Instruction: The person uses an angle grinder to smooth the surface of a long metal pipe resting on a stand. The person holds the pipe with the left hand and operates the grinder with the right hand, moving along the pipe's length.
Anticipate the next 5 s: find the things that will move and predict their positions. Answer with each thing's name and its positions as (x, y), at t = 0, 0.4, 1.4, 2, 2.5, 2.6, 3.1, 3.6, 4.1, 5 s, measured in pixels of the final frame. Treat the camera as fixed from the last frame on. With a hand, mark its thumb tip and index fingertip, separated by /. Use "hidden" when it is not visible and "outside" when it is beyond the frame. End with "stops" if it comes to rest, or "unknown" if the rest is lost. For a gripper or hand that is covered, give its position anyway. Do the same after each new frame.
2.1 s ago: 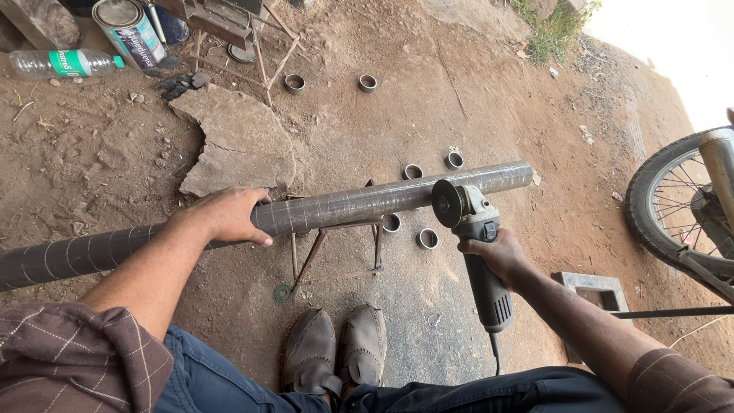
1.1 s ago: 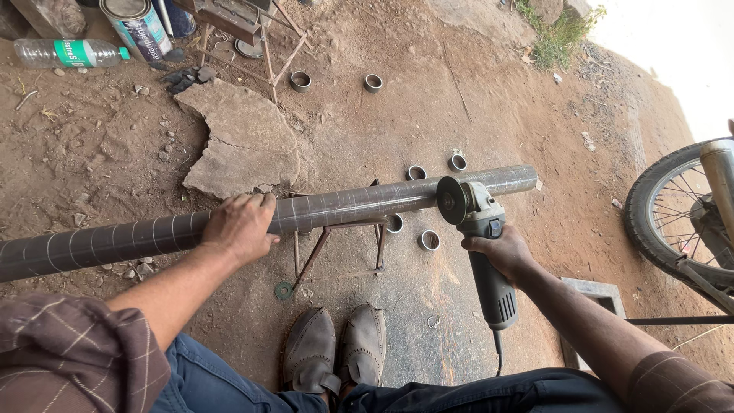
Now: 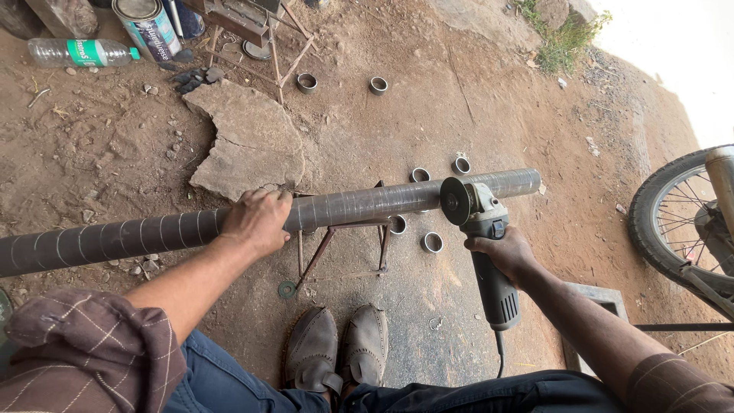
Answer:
left hand: (284, 238)/(280, 207) (282, 239)/(277, 209) (281, 242)/(281, 206) (280, 240)/(278, 211) (281, 239)/(284, 192) (281, 241)/(283, 197) (281, 241)/(280, 202) (282, 241)/(279, 210) (284, 240)/(280, 210) (284, 227)/(287, 206)

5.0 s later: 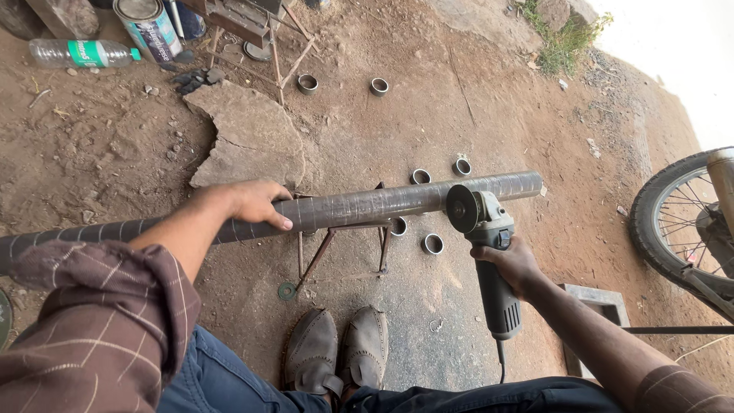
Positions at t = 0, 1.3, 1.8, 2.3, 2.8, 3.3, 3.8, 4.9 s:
angle grinder: (492, 255) (494, 251) (493, 248) (493, 245) (494, 252) (514, 256) (503, 260) (494, 256)
left hand: (288, 228)/(291, 207) (294, 240)/(287, 210) (286, 231)/(286, 203) (292, 235)/(287, 203) (288, 238)/(289, 203) (235, 235)/(243, 207) (256, 244)/(261, 213) (291, 244)/(284, 202)
right hand: (474, 257)/(483, 253) (474, 253)/(484, 248) (473, 250)/(484, 245) (473, 246)/(484, 242) (474, 254)/(486, 250) (497, 253)/(505, 249) (486, 263)/(495, 253) (477, 260)/(486, 252)

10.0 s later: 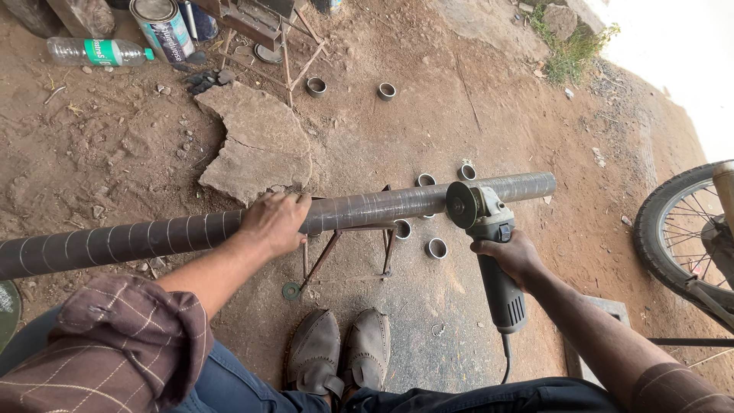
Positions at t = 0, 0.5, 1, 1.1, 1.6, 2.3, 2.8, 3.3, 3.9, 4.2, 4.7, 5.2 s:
angle grinder: (494, 249) (496, 247) (496, 250) (495, 250) (494, 250) (495, 250) (495, 249) (495, 249) (497, 247) (497, 246) (493, 267) (507, 258)
left hand: (302, 242)/(302, 202) (300, 240)/(301, 202) (301, 241)/(298, 207) (300, 242)/(299, 205) (297, 241)/(297, 205) (302, 237)/(301, 206) (304, 235)/(306, 200) (304, 235)/(305, 206) (303, 235)/(305, 199) (302, 232)/(306, 194) (287, 243)/(287, 199) (249, 234)/(261, 208)
right hand: (475, 251)/(485, 248) (476, 250)/(488, 246) (475, 251)/(482, 247) (475, 251)/(484, 247) (474, 251)/(486, 247) (475, 252)/(485, 249) (474, 251)/(485, 247) (475, 251)/(485, 248) (476, 249)/(485, 245) (476, 247)/(487, 245) (476, 268)/(484, 264) (490, 260)/(504, 254)

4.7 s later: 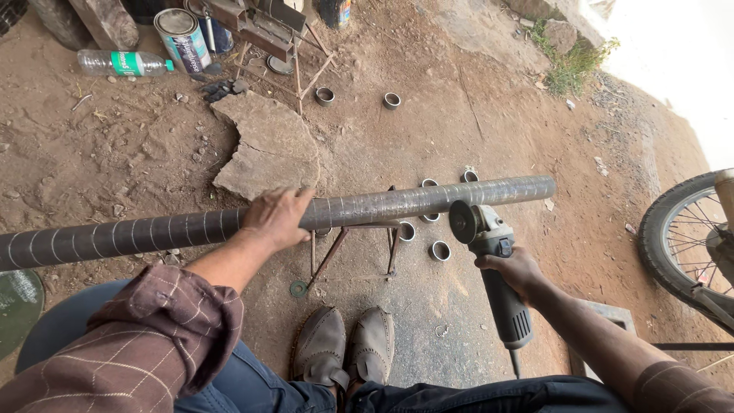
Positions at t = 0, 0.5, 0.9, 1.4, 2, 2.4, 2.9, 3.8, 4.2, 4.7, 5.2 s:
long metal pipe with chalk marks: (302, 216) (306, 215) (326, 213) stops
angle grinder: (495, 266) (509, 257) (505, 257) (499, 257) (499, 256) (499, 255) (502, 256) (500, 250) stops
left hand: (301, 240)/(302, 199) (267, 230)/(278, 207) (285, 239)/(293, 209) (300, 239)/(291, 211) (299, 238)/(291, 211) (310, 235)/(305, 211) (311, 237)/(304, 210) (309, 238)/(311, 200) (320, 238)/(315, 202) stops
right hand: (479, 266)/(488, 264) (492, 258)/(506, 254) (488, 259)/(498, 253) (482, 260)/(492, 255) (482, 258)/(493, 252) (482, 257)/(492, 255) (483, 255)/(490, 252) (482, 251)/(494, 247) stops

